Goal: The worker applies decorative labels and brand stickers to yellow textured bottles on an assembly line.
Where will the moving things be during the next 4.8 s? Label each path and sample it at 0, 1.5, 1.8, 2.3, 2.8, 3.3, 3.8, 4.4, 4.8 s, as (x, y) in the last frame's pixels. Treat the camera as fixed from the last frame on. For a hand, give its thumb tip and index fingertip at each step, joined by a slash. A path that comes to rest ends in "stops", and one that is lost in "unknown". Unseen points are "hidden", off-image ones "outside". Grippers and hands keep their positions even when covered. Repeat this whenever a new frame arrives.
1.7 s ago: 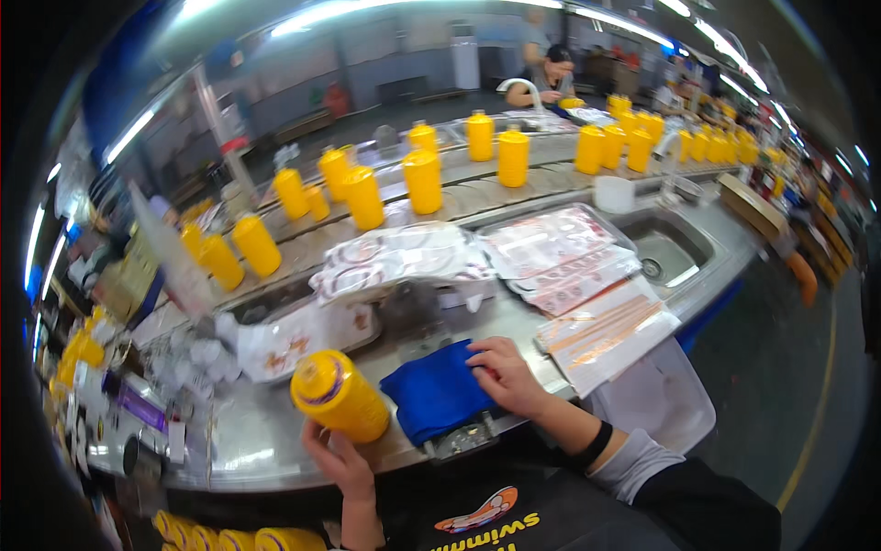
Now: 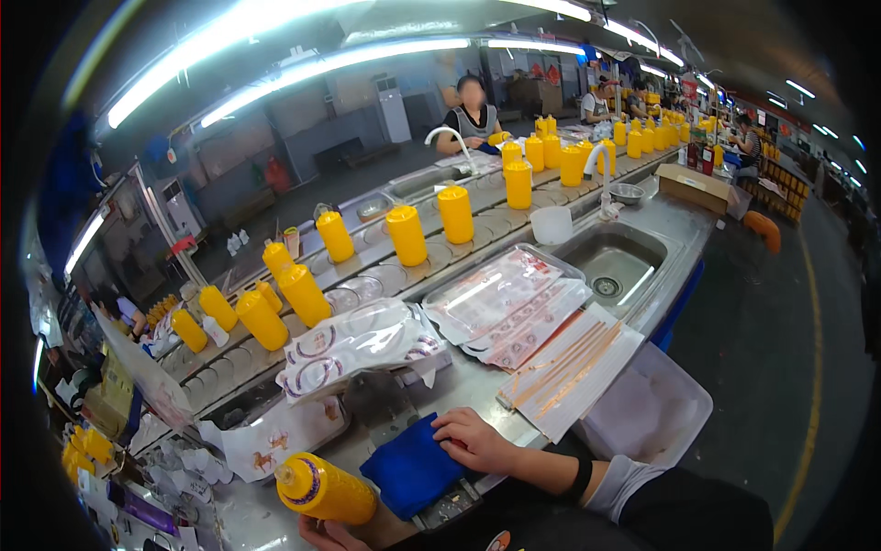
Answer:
red squeegee: hidden hidden hidden (390, 438) (376, 446) (362, 453) (350, 459) (356, 465) (358, 461)
left hand: (322, 521)/(304, 510) (339, 511)/(314, 501) (340, 510)/(315, 503) (313, 522)/(277, 508) (311, 501)/(277, 487) (317, 492)/(280, 481) (343, 519)/(324, 515) (313, 445)/(308, 436) (305, 503)/(291, 496)
right hand: (445, 447)/(439, 439) (458, 432)/(447, 422) (458, 426)/(447, 420) (394, 480)/(353, 409) (353, 502)/(303, 438) (351, 501)/(303, 440) (351, 508)/(310, 434) (349, 506)/(319, 425) (354, 504)/(320, 422)

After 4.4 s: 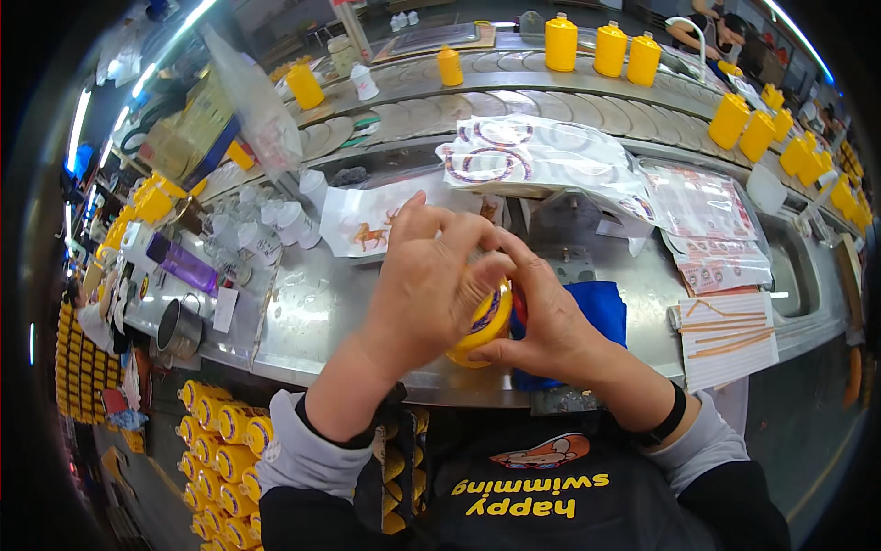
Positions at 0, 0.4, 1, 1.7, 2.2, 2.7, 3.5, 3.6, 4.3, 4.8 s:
yellow textured bottle: (482, 320) (466, 304) (473, 307) (488, 334) (465, 305) (564, 317) (583, 288) (580, 289) (584, 298) (576, 294)
brown horse decal: (394, 218) (394, 218) (394, 218) (394, 218) (394, 218) (394, 218) (394, 218) (394, 218) (415, 189) (471, 212)
left hand: (511, 267)/(490, 244) (425, 330)/(410, 313) (414, 275)/(413, 265) (529, 271)/(498, 244) (450, 353)/(394, 297) (538, 257)/(561, 262) (483, 252)/(487, 246) (431, 248)/(435, 238) (408, 182)/(405, 174) (419, 166)/(419, 158)
right hand: (475, 353)/(499, 233) (479, 351)/(501, 230) (483, 349)/(509, 237) (482, 349)/(506, 234) (500, 354)/(498, 255) (589, 328)/(593, 292) (629, 278)/(619, 255) (627, 281)/(614, 254) (624, 290)/(614, 267) (643, 269)/(645, 232)

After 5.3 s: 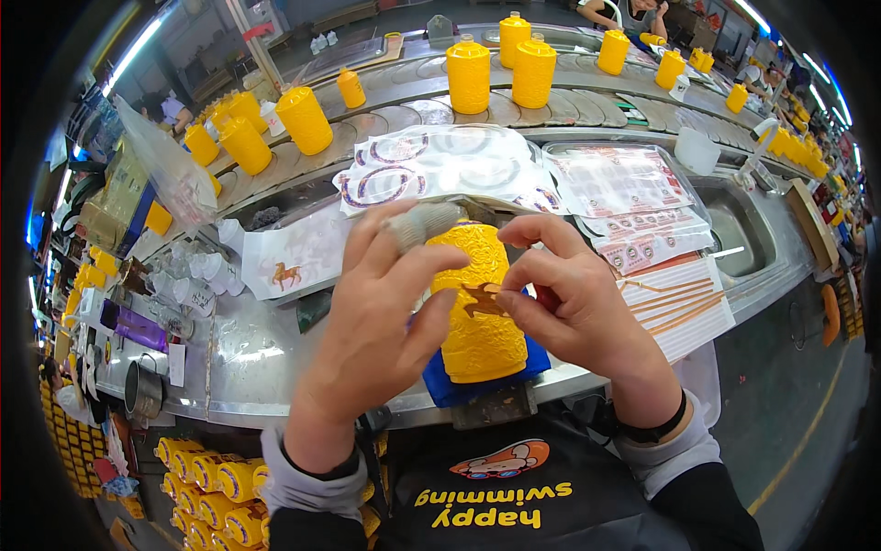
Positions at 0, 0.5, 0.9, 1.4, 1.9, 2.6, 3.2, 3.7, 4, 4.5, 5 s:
brown horse decal: (483, 299) (515, 276) (486, 297) (464, 298) (477, 293) (472, 295) (471, 292) (473, 295) (473, 295) (471, 295) (465, 295)
red squeegee: hidden (571, 282) (558, 290) (520, 288) (530, 278) (532, 291) (527, 289) (529, 292) (529, 291) (538, 317) (522, 284)
left hand: (442, 304)/(452, 259) (485, 385)/(466, 312) (461, 312)/(459, 304) (431, 285)/(428, 275) (448, 273)/(424, 245) (447, 282)/(423, 247) stops
right hand: (506, 300)/(517, 289) (533, 282)/(541, 278) (519, 297)/(523, 279) (490, 289)/(501, 282) (499, 285)/(509, 275) (501, 286)/(508, 275) (496, 287)/(507, 275) (499, 289)/(509, 275) (498, 290)/(510, 275) (505, 272)/(506, 270) (491, 284)/(501, 271)

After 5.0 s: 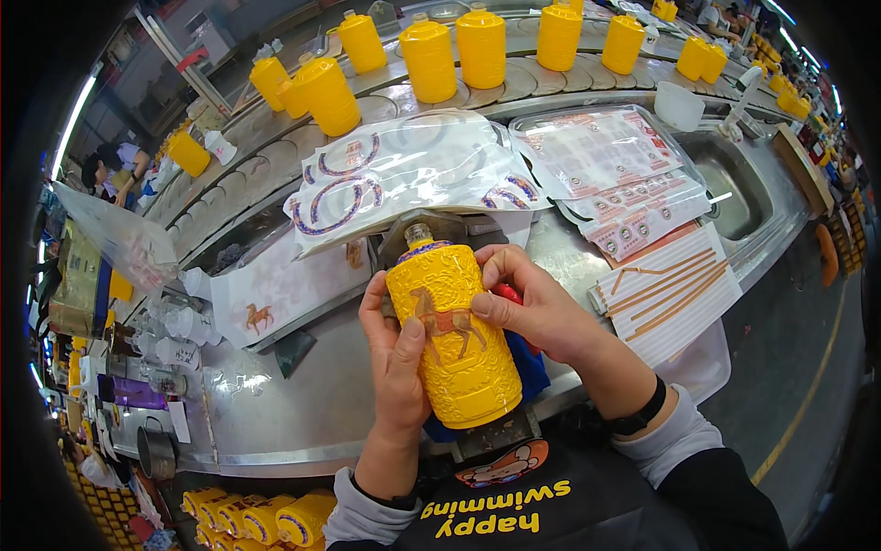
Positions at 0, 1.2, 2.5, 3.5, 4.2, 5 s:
red squeegee: (508, 298) (520, 298) (504, 301) (504, 296) (506, 331) (528, 266)
right hand: (473, 305)/(483, 285) (487, 287)/(487, 275) (469, 320)/(483, 251) (500, 268)/(508, 245) (499, 360)/(461, 316) (513, 272)/(519, 252)

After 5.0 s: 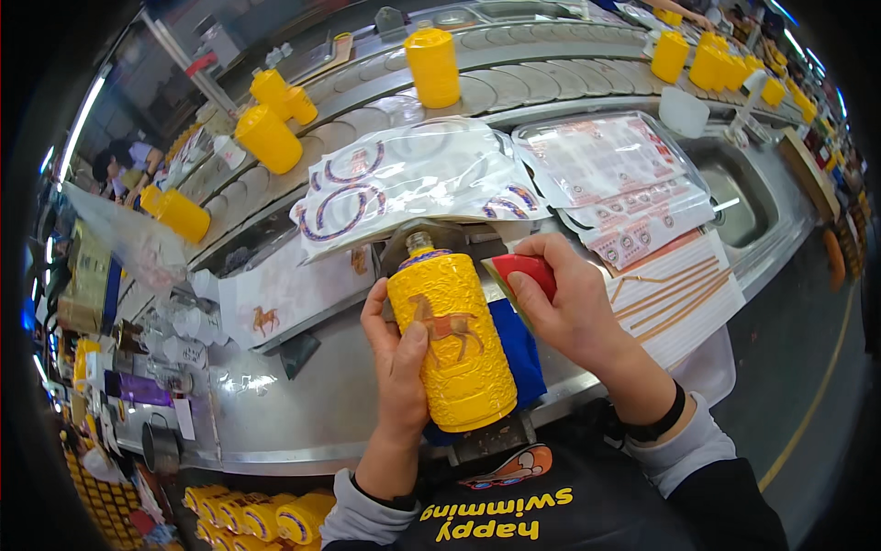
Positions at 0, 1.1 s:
red squeegee: (520, 275) (505, 337)
right hand: (505, 282)/(512, 262) (495, 313)/(496, 306)

